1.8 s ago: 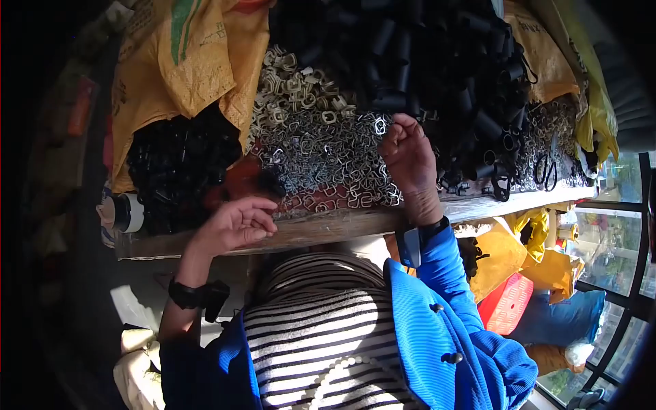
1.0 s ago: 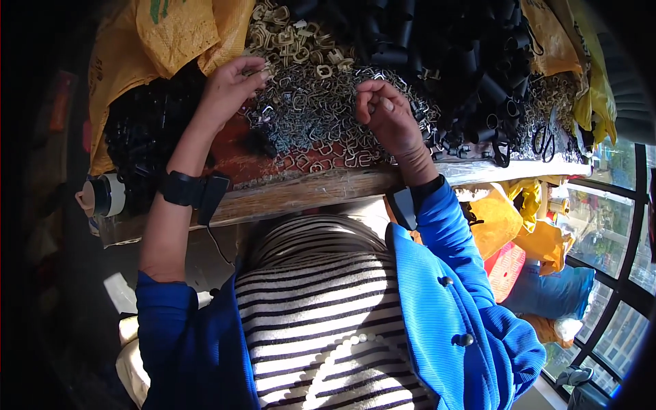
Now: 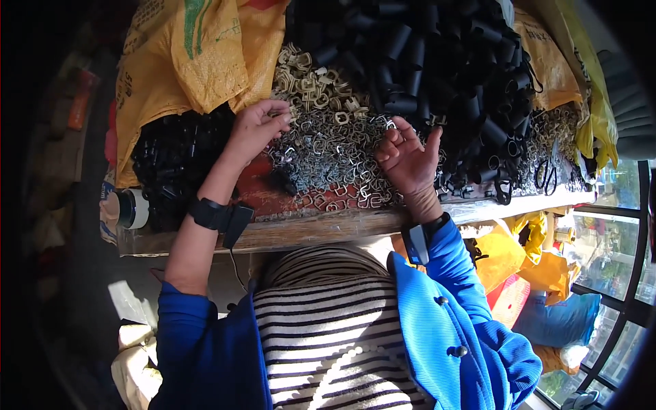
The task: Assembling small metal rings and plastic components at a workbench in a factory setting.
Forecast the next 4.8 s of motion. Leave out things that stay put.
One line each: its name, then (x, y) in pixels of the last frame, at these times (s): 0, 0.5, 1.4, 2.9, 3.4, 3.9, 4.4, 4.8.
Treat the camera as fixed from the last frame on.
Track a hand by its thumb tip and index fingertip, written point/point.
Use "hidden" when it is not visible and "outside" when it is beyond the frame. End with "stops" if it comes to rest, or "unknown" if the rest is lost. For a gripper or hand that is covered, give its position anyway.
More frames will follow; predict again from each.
black plastic inner core: (285, 180) (285, 180) (285, 180) (285, 180) (285, 180) (285, 180) (291, 180) (216, 188)
beige plastic button ring: (290, 116) (296, 119) (308, 125) (263, 176) (296, 149) stops
left hand: (288, 117)/(290, 107) (298, 129)/(297, 119) (309, 134)/(307, 128) (259, 188)/(260, 169) (231, 188)/(235, 136) unknown
right hand: (441, 131)/(398, 119) (430, 140)/(403, 136) (418, 150)/(398, 139) (399, 152)/(386, 141) (407, 158)/(395, 147) (405, 154)/(393, 144) (404, 168)/(395, 158) (303, 191)/(297, 180)

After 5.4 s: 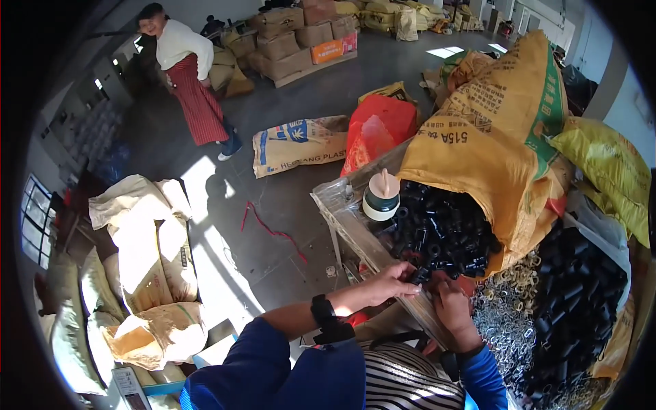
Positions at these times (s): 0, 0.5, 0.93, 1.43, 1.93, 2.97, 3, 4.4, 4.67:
black plastic inner core: (420, 277) (450, 296) (467, 309) (469, 311) (469, 306) (473, 310) (473, 310) (484, 322) (486, 321)
left hand: (417, 284)/(418, 274) (458, 310)/(460, 298) (472, 322)/(473, 309) (473, 319)/(473, 311) (476, 315)/(472, 307) (483, 321)/(478, 321) (483, 321)/(478, 322) (492, 315)/(491, 316) (491, 315)/(494, 318)
right hand: (437, 294)/(436, 283) (468, 305)/(470, 309) (480, 315)/(478, 323) (483, 314)/(477, 320) (482, 317)/(477, 322) (483, 324)/(478, 327) (483, 324)/(479, 327) (495, 333)/(493, 335) (495, 333)/(496, 331)

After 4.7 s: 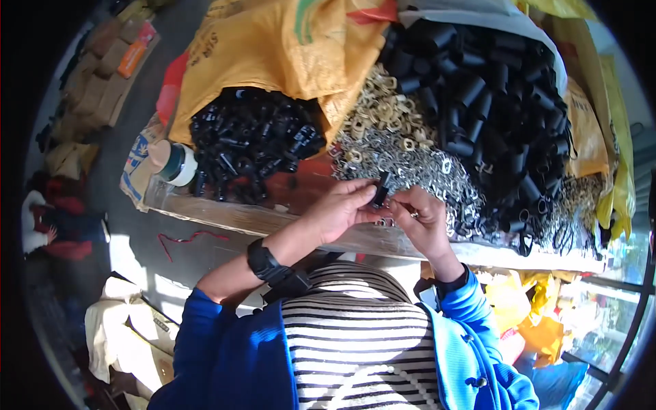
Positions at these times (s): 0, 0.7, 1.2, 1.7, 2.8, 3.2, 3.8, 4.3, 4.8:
black plastic inner core: (381, 191) (380, 219) (388, 208) (384, 205) (411, 194) (403, 189) (401, 194) (400, 196) (376, 188)
small metal ring: hidden hidden hidden hidden (418, 196) (410, 198) (405, 199) (395, 200) (384, 202)
left hand: (372, 186)/(384, 184) (377, 214)/(387, 211) (379, 208)/(391, 207) (372, 202)/(386, 203) (400, 191)/(413, 188) (390, 189)/(402, 183) (387, 193)/(397, 193) (387, 197)/(398, 199) (364, 189)/(375, 189)
right hand: (394, 204)/(395, 201) (386, 226)/(386, 219) (422, 202)/(429, 194) (450, 188)/(449, 185) (420, 194)/(414, 206) (417, 196)/(414, 200) (412, 203)/(414, 202) (408, 209)/(409, 205) (388, 205)/(394, 201)

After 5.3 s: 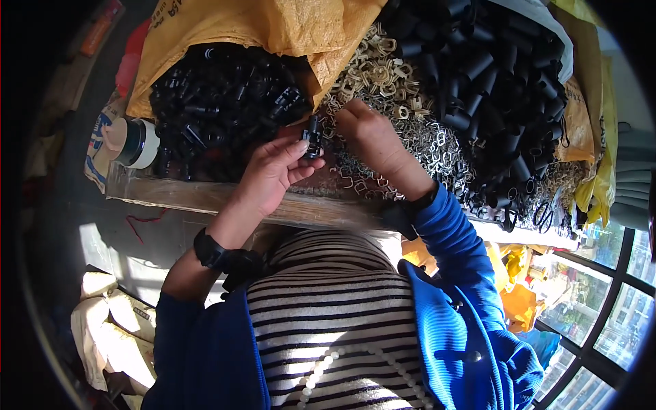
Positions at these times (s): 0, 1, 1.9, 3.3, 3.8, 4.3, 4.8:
black plastic inner core: (312, 139) (383, 155) (377, 170) (388, 161) (396, 176) (410, 162) (381, 156)
beige plastic button ring: (359, 139) (395, 177) (378, 175) (389, 164) (399, 166) (408, 168) (379, 165)
left hand: (298, 144)/(311, 142) (371, 153)/(380, 154) (359, 169)/(372, 167) (384, 164)/(388, 160) (389, 173)/(398, 174) (403, 163)/(410, 164) (372, 160)/(380, 156)
right hand: (343, 129)/(341, 121) (402, 170)/(402, 168) (386, 173)/(389, 175) (392, 188)/(386, 190) (405, 176)/(406, 165) (451, 141)/(456, 127) (458, 135)/(472, 115)

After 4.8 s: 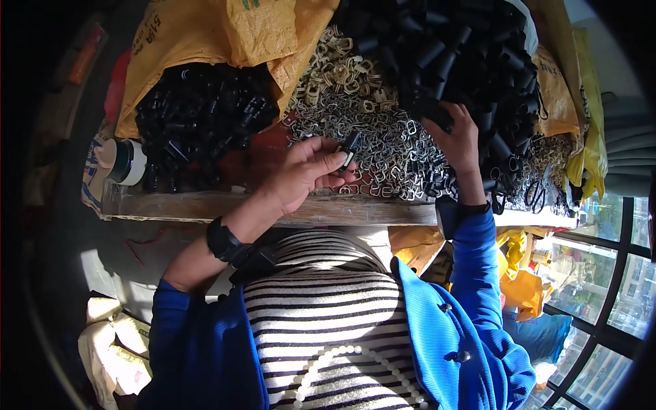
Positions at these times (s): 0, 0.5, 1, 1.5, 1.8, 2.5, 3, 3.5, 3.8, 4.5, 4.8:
black plastic inner core: (348, 150) (347, 147) (375, 156) (355, 180) (349, 179) (367, 167) (366, 182) (357, 187) hidden hidden hidden
beige plastic button ring: (347, 158) (344, 155) (366, 148) (354, 171) (345, 170) hidden hidden hidden hidden hidden hidden
black plastic handle sleeve: (435, 113) (495, 139) (411, 164) (386, 185) (376, 185) (393, 185) (395, 199) (381, 201) (390, 200) (471, 236) hidden
left hand: (339, 154)/(348, 150) (336, 151)/(346, 146) (366, 152)/(372, 146) (357, 176)/(359, 173) (350, 178)/(353, 174) (370, 167)/(367, 156) (368, 189)/(367, 150) (341, 133)/(352, 113) (395, 141)/(401, 119) (347, 129)/(356, 113) (242, 136)/(249, 117)
right hand: (428, 121)/(441, 99) (511, 144)/(490, 122) (393, 179)/(400, 153) (370, 203)/(383, 170) (355, 203)/(369, 170) (384, 210)/(386, 157) (398, 241)/(364, 166) (388, 241)/(350, 172) (392, 229)/(357, 179) (464, 242)/(466, 224) (459, 254)/(463, 252)

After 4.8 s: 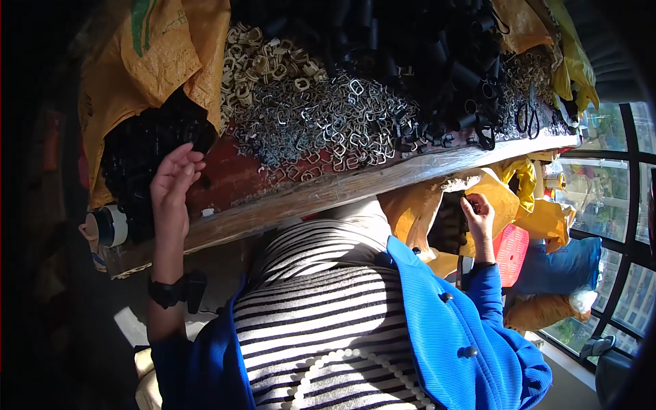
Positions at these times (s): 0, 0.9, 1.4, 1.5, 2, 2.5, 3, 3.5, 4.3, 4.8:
black plastic inner core: hidden (202, 176) (207, 178) (206, 180) (209, 164) (255, 148) (300, 125) (307, 147) (299, 143) (303, 137)
left hand: (188, 165)/(189, 145) (205, 182)/(200, 169) (214, 175)/(204, 171) (211, 176)/(202, 173) (203, 178)/(199, 159) (242, 155)/(252, 136) (281, 129)/(300, 118) (297, 153)/(311, 144) (285, 147)/(300, 142) (287, 142)/(301, 136)
right hand: (461, 203)/(465, 200) (344, 132)/(344, 130) (346, 132)/(348, 131) (348, 133)/(350, 132) (345, 136)/(345, 132) (334, 137)/(336, 132) (318, 139)/(317, 132) (318, 158)/(312, 151) (364, 117)/(367, 115) (367, 108)/(361, 114)

